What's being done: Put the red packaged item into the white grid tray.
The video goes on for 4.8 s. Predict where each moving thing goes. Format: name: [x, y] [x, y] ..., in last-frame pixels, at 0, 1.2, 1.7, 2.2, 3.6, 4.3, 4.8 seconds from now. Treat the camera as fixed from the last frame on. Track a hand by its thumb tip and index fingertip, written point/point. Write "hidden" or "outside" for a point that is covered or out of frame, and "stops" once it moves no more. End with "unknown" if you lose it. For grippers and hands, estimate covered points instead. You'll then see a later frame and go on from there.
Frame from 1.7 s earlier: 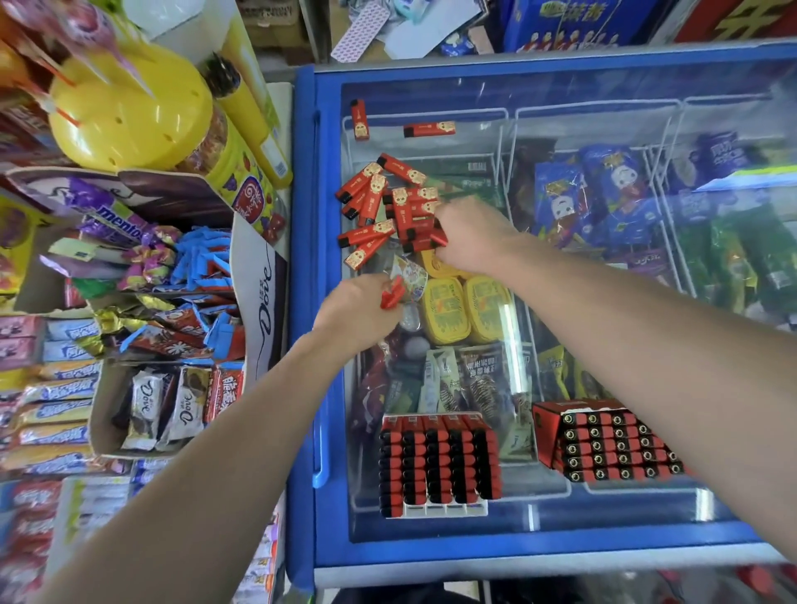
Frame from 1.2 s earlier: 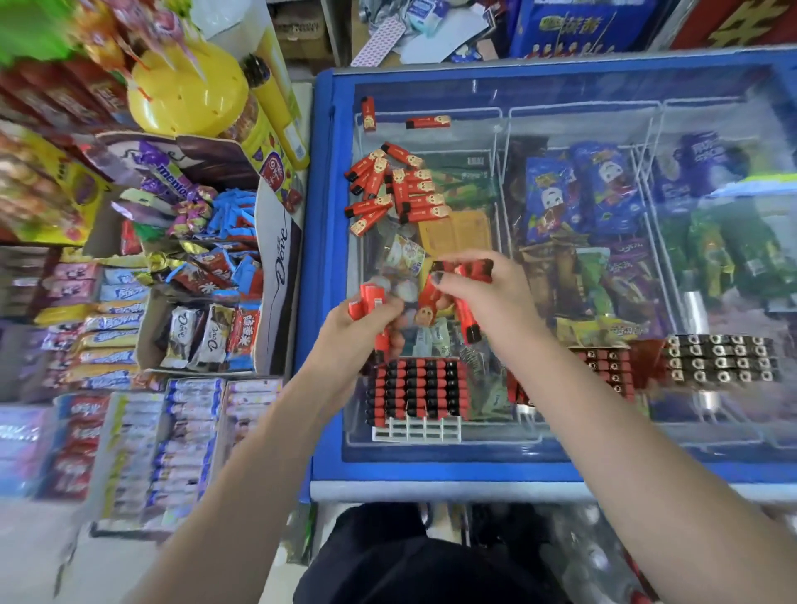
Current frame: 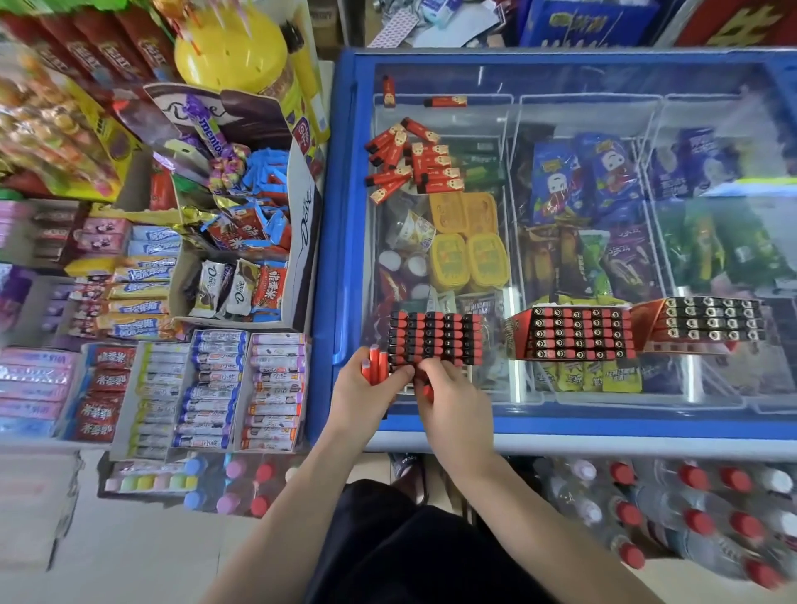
bunch of red lighters: [375, 366] [397, 387] [379, 382] [393, 373] [399, 363] stops
bunch of red lighters: [425, 384] [495, 387] [487, 404] [454, 390] hidden hidden hidden
left hand: [410, 366]/[393, 366] [429, 378]/[425, 391] [407, 381]/[398, 390] [430, 368]/[405, 376] [429, 364]/[406, 370] [428, 358]/[406, 368] [416, 347]/[424, 362]
right hand: [421, 389]/[421, 376] [472, 367]/[459, 373] [459, 395]/[452, 390] [446, 389]/[441, 371] [481, 385]/[474, 365] [454, 373]/[464, 385] [437, 387]/[438, 394]

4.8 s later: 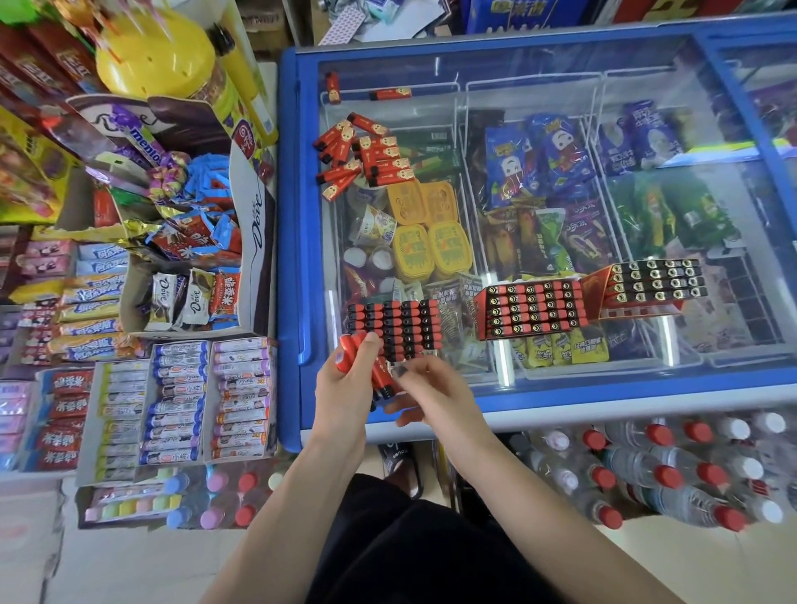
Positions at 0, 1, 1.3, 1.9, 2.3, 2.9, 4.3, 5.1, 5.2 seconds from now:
bunch of red lighters: [359, 359] [346, 382] [352, 382] [345, 391] [344, 396] [336, 402] hidden hidden hidden
red lighter: [381, 377] [432, 356] [430, 354] [431, 355] [431, 355] hidden hidden hidden hidden
red lighter: hidden hidden hidden hidden [366, 403] [359, 369] stops
red lighter: hidden hidden hidden hidden hidden hidden [390, 381] [379, 370] [379, 366]
left hand: [373, 336]/[383, 351] [341, 362]/[349, 370] [351, 363]/[355, 371] [350, 376]/[352, 377] [359, 382]/[368, 390] [334, 395]/[345, 388] [347, 370]/[357, 363] [354, 364]/[359, 365] [355, 362]/[358, 364]
right hand: [396, 374]/[398, 381] [439, 366]/[431, 357] [425, 352]/[434, 358] [435, 371]/[441, 379] [359, 411]/[349, 395] [366, 378]/[355, 365] [399, 384]/[392, 384] [378, 373]/[383, 376] [375, 366]/[380, 380]

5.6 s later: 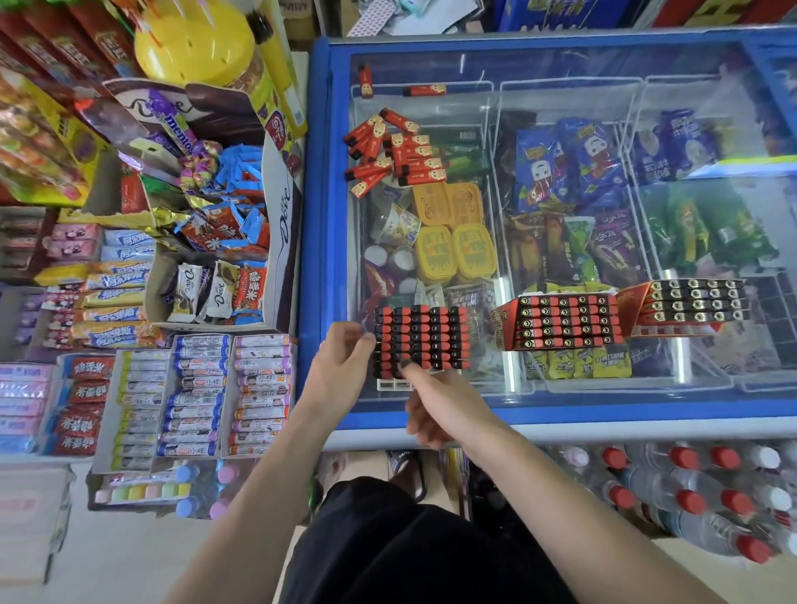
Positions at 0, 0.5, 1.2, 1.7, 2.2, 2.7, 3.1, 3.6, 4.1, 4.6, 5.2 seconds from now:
bunch of red lighters: hidden [369, 166] [376, 168] [374, 178] [376, 215] [414, 268] [423, 327] [389, 365] [400, 390] [396, 406] [398, 416]
bunch of red lighters: hidden [412, 149] [402, 156] [421, 183] [452, 213] [455, 282] [459, 324] [461, 357] [462, 378] [487, 383] [487, 417]
red lighter: hidden hidden hidden hidden hidden hidden hidden hidden hidden [444, 392] [436, 406]
left hand: [366, 331]/[366, 327] [376, 220]/[366, 178] [380, 188]/[376, 152] [372, 203]/[371, 178] [396, 223]/[392, 229] [451, 274]/[445, 277] [462, 337]/[453, 320] [418, 363]/[413, 356] [440, 399]/[425, 395] [434, 419]/[420, 411] [421, 424]/[409, 412]
right hand: [402, 364]/[406, 409] [425, 208]/[430, 164] [391, 190]/[388, 135] [417, 214]/[429, 183] [452, 193]/[459, 192] [433, 261]/[426, 269] [441, 299]/[430, 296] [443, 309]/[433, 337] [440, 333]/[428, 332] [466, 356]/[460, 380] [456, 382]/[436, 410]

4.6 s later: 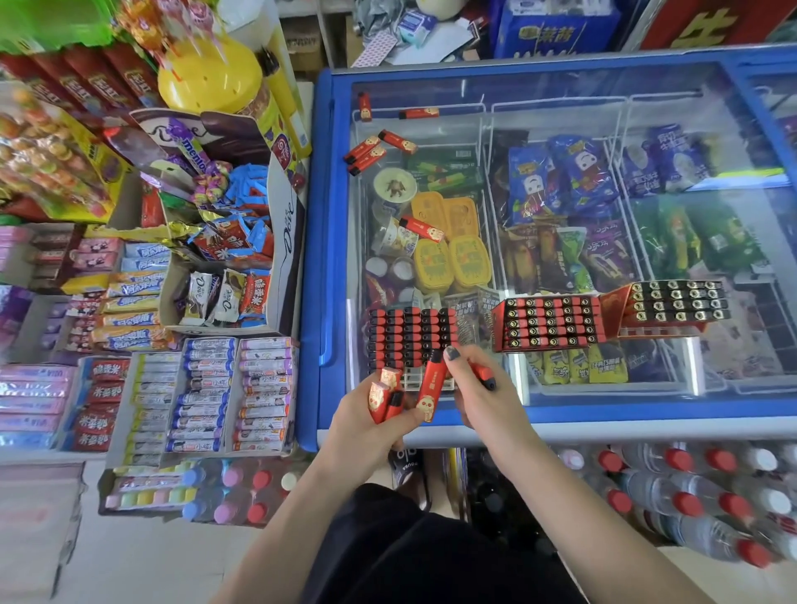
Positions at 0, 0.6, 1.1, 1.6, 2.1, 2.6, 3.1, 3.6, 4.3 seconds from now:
bunch of red lighters: [385, 396] [388, 408] [373, 384] [373, 376] [369, 372] [378, 377] [385, 380] [385, 377] [397, 376]
bunch of red lighters: [468, 374] [470, 408] [451, 402] [443, 398] [447, 397] [454, 403] [455, 401] [449, 414] [444, 402]
red lighter: [431, 385] [425, 400] [414, 374] [412, 371] [413, 370] hidden hidden hidden hidden
left hand: [422, 411]/[409, 403] [411, 418]/[399, 406] [408, 390]/[390, 383] [409, 376]/[380, 373] [406, 366]/[377, 372] [417, 371]/[395, 373] [419, 396]/[411, 375] [421, 393]/[411, 374] [427, 378]/[411, 368]
right hand: [450, 350]/[446, 374] [443, 376]/[425, 404] [437, 383]/[416, 381] [427, 384]/[418, 394] [436, 380]/[426, 392] [440, 388]/[433, 392] [432, 389]/[431, 402] [435, 421]/[434, 396] [449, 411]/[430, 376]

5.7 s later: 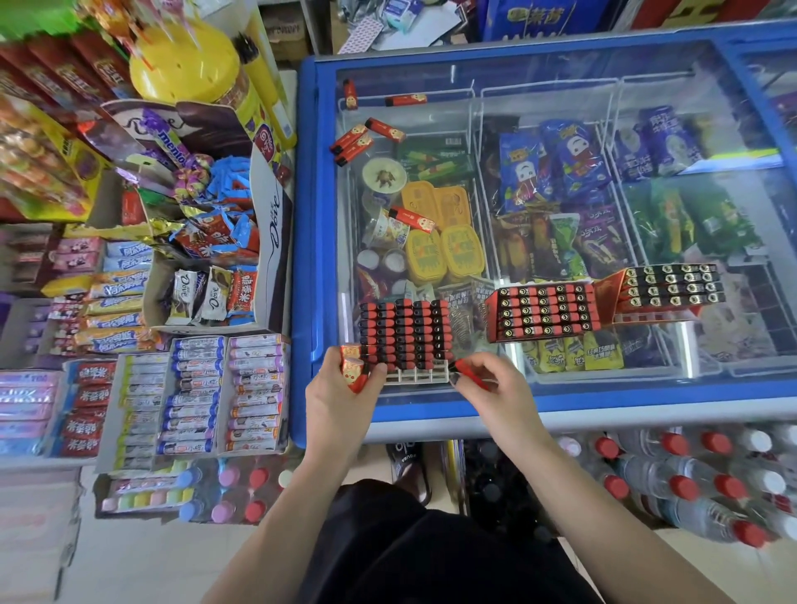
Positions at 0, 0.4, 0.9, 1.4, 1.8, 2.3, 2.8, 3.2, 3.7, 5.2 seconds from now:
bunch of red lighters: [354, 369] [340, 369] [353, 392] [357, 400] [348, 417] [338, 405] [344, 406] [337, 414] [345, 417] [370, 401]
red lighter: [472, 374] [450, 367] [442, 362] [442, 363] [442, 363] hidden hidden hidden hidden hidden
red lighter: hidden hidden hidden [375, 412] [368, 434] [370, 376] [370, 374] [370, 374] [370, 374] hidden
red lighter: hidden hidden hidden hidden hidden hidden [355, 390] [354, 381] [412, 380] [388, 374]
left hand: [380, 362]/[364, 368] [371, 360]/[356, 369] [361, 369]/[373, 375] [373, 377]/[377, 386] [376, 396]/[374, 411] [349, 377]/[353, 389] [351, 376]/[366, 379] [355, 378]/[363, 386] [338, 377]/[359, 383] [363, 376]/[386, 380]
right hand: [454, 377]/[455, 370] [453, 378]/[444, 363] [445, 356]/[450, 369] [393, 395]/[387, 370] [378, 396]/[371, 392] [378, 389]/[375, 382] [394, 404]/[377, 386] [379, 384]/[381, 384] [425, 387]/[420, 374] [374, 416]/[371, 404]

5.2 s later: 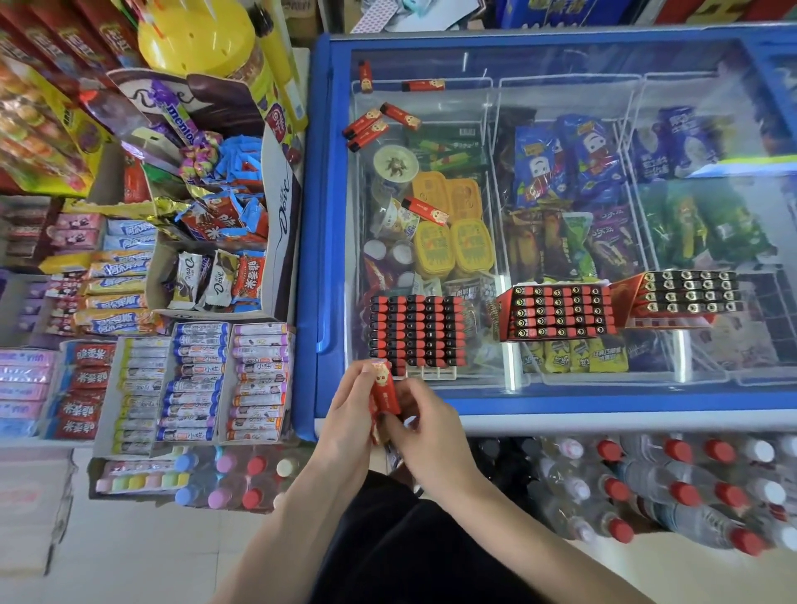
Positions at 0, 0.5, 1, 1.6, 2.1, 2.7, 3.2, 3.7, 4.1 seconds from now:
red lighter: [386, 390] [429, 391] [425, 372] [417, 370] hidden hidden hidden hidden hidden
red lighter: hidden [381, 422] [388, 404] [393, 401] [398, 386] [421, 378] [453, 378] [436, 370] [435, 371]
left hand: [372, 370]/[395, 375] [375, 389]/[391, 372] [380, 383]/[375, 364] [385, 379]/[375, 376] [402, 392]/[397, 385] [411, 387]/[411, 378] [410, 370]/[394, 345] [421, 367]/[376, 317] [414, 365]/[364, 329]
right hand: [382, 412]/[380, 400] [445, 405]/[436, 394] [437, 391]/[431, 380] [425, 375]/[428, 379] [417, 370]/[425, 379] [442, 382]/[437, 367] [456, 389]/[450, 374] [446, 383]/[443, 368] [445, 387]/[443, 375]

